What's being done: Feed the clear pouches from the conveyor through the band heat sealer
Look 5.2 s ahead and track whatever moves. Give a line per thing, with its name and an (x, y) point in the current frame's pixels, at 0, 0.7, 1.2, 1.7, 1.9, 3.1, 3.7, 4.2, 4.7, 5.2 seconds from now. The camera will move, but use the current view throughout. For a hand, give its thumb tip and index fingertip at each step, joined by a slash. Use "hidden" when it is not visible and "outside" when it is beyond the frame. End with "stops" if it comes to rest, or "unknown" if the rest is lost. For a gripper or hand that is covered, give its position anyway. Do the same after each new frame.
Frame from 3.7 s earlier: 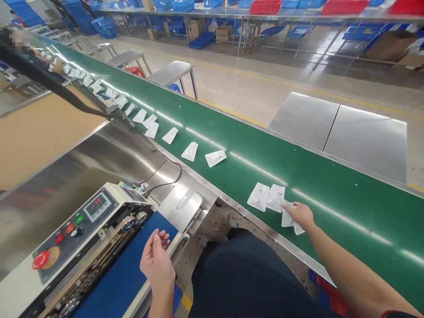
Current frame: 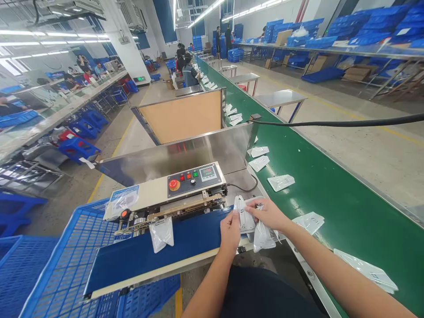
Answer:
clear plastic pouch: (244, 215) (220, 212) (162, 228) (162, 228) (162, 228) hidden hidden hidden hidden hidden
clear plastic pouch: (261, 235) (244, 228) (246, 227) (252, 220) (254, 220) (199, 222) (199, 222) (199, 222) hidden hidden
clear plastic pouch: (269, 240) (256, 228) (261, 226) (272, 233) (274, 232) (240, 225) (244, 216) (226, 211) (196, 216) hidden
clear plastic pouch: (368, 269) (368, 269) (368, 269) (368, 269) (368, 269) (368, 269) (368, 269) (368, 269) (368, 269) outside
left hand: (237, 209)/(243, 212) (218, 207)/(220, 218) (245, 223)/(247, 219) (245, 212)/(244, 208) (250, 210)/(251, 211) (236, 228)/(228, 217) (237, 211)/(239, 221) (217, 207)/(220, 214) (209, 221)/(202, 212) (258, 210)/(253, 208)
right hand: (244, 208)/(247, 211) (231, 205)/(238, 209) (234, 198)/(238, 205) (248, 209)/(252, 217) (252, 209)/(256, 217) (230, 199)/(233, 203) (250, 207)/(254, 219) (228, 201)/(234, 207) (325, 241)/(327, 246) outside

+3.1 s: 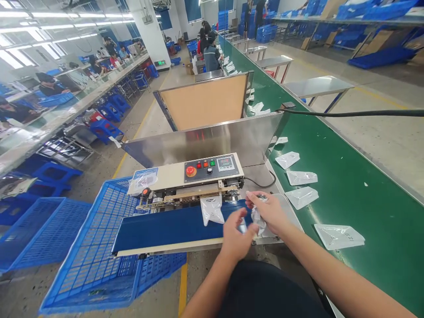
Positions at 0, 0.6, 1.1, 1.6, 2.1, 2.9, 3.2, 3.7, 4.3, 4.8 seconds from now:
clear plastic pouch: (257, 218) (261, 210) (240, 202) (210, 202) hidden hidden hidden hidden hidden hidden
clear plastic pouch: (339, 236) (339, 236) (339, 236) (339, 236) (339, 236) outside (329, 233) (249, 201) (213, 207) (213, 207)
clear plastic pouch: (350, 229) (350, 229) (350, 229) (350, 229) (350, 229) outside (374, 268) (268, 216) (258, 216) (258, 208)
clear plastic pouch: (399, 281) (399, 281) (399, 281) (399, 281) outside outside (413, 290) (280, 227) (273, 230) (290, 230)
left hand: (249, 221)/(242, 208) (252, 204)/(253, 214) (230, 198)/(232, 204) (222, 210)/(215, 200) (275, 206)/(269, 203) (274, 222)/(269, 219) (286, 231)/(281, 219) (241, 195)/(242, 201) (253, 211)/(255, 213) (246, 202)/(243, 214)
right hand: (247, 192)/(248, 196) (266, 202)/(269, 215) (242, 192)/(249, 200) (349, 250)/(349, 255) outside (395, 289)/(390, 295) (319, 234)/(310, 239) (254, 193)/(259, 198) (251, 199)/(252, 191) (265, 200)/(268, 206)

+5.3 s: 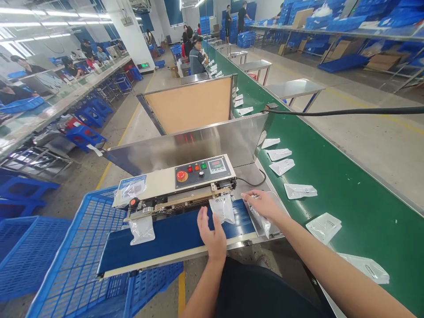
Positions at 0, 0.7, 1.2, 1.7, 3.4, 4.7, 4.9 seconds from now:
clear plastic pouch: (264, 222) (252, 210) (228, 203) (211, 210) hidden hidden hidden
clear plastic pouch: (323, 227) (323, 227) (323, 227) (323, 227) (254, 202) (166, 228) (166, 228)
clear plastic pouch: (364, 268) (364, 268) (364, 268) (364, 268) (267, 219) (252, 207) (244, 203)
clear plastic pouch: (374, 268) (374, 268) (374, 268) hidden (288, 227) (285, 229) (274, 224)
left hand: (219, 212)/(216, 207) (241, 201)/(244, 210) (216, 202)/(216, 203) (233, 202)/(229, 196) (240, 199)/(238, 210) (240, 198)/(238, 212) (236, 194)/(233, 209)
right hand: (240, 194)/(243, 198) (257, 198)/(258, 205) (239, 196)/(239, 200) unknown

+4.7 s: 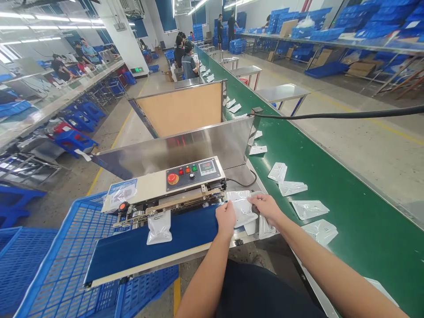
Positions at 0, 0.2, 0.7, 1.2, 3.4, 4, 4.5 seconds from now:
clear plastic pouch: (241, 208) (234, 204) (200, 214) (200, 214) hidden hidden hidden
clear plastic pouch: (266, 226) (257, 222) (244, 232) (245, 218) hidden (94, 255) hidden
clear plastic pouch: (309, 208) (309, 208) (309, 208) (309, 208) (380, 272) (273, 230) (231, 205)
clear plastic pouch: (319, 232) (319, 232) (319, 232) (319, 232) (383, 287) (305, 265) (246, 216)
clear plastic pouch: (381, 290) hidden hidden hidden (389, 314) (303, 268) (263, 222)
left hand: (231, 199)/(229, 214) (227, 196)/(224, 210) (213, 219)/(208, 212) (237, 209)/(240, 210) (255, 225)/(249, 220) (254, 222)/(257, 230) (226, 198)/(226, 208)
right hand: (246, 197)/(252, 204) (237, 195)/(244, 201) (231, 202)/(234, 205) (243, 208)/(242, 206) (367, 268)/(369, 278) (266, 234)/(267, 237) (238, 198)/(245, 198)

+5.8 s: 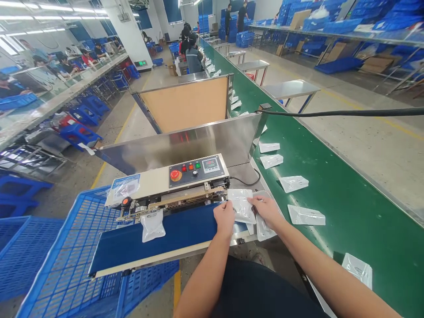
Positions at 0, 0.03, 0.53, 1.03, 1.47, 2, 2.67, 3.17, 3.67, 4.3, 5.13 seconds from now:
clear plastic pouch: (241, 205) (241, 205) (214, 209) (182, 218) (182, 218) (182, 218) hidden hidden hidden hidden hidden
clear plastic pouch: (264, 226) (264, 226) (249, 226) (239, 211) (245, 207) (210, 208) hidden hidden hidden hidden hidden
clear plastic pouch: (306, 216) (306, 216) (306, 216) (306, 216) (306, 216) (306, 216) (306, 216) (306, 216) (306, 216) (420, 276) (234, 202)
clear plastic pouch: (358, 268) (358, 268) (358, 268) (358, 268) (358, 268) (358, 268) (358, 268) outside outside (410, 308) (258, 211)
clear plastic pouch: hidden hidden hidden hidden hidden hidden outside outside outside outside (268, 215)
left hand: (231, 200)/(232, 211) (231, 200)/(232, 210) (204, 206)/(203, 207) (232, 207)/(238, 212) (235, 198)/(237, 209) (198, 207)/(196, 205) (251, 199)/(246, 196) (268, 205)/(262, 203) (248, 208)/(242, 205) (253, 214)/(250, 210) (228, 196)/(228, 204)
right hand: (245, 197)/(251, 206) (245, 196)/(251, 205) (228, 198)/(232, 204) (246, 203)/(241, 201) (252, 196)/(253, 203) (239, 199)/(237, 203) outside outside outside (373, 275)/(364, 275) (237, 194)/(245, 196)

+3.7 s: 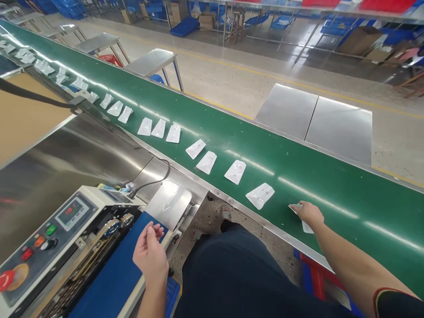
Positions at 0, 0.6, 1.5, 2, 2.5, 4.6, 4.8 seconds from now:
clear plastic pouch: (260, 195) (246, 184) (139, 230) (101, 285) (101, 285) hidden hidden
clear plastic pouch: (297, 208) (254, 202) (138, 237) (101, 285) (101, 276) hidden hidden
clear plastic pouch: (307, 224) (261, 208) (171, 215) (157, 245) (162, 253) (146, 227) (139, 231)
left hand: (151, 226)/(152, 223) (157, 228)/(160, 222) (134, 227)/(144, 231) (123, 269)/(126, 255) (144, 241)/(147, 229) (140, 223)/(150, 227) (133, 231)/(142, 232)
right hand: (292, 206)/(296, 206) (251, 184)/(251, 186) (142, 215)/(151, 210) (125, 235)/(141, 229) (134, 235)/(145, 231) (149, 212)/(159, 212) (141, 218)/(152, 218)

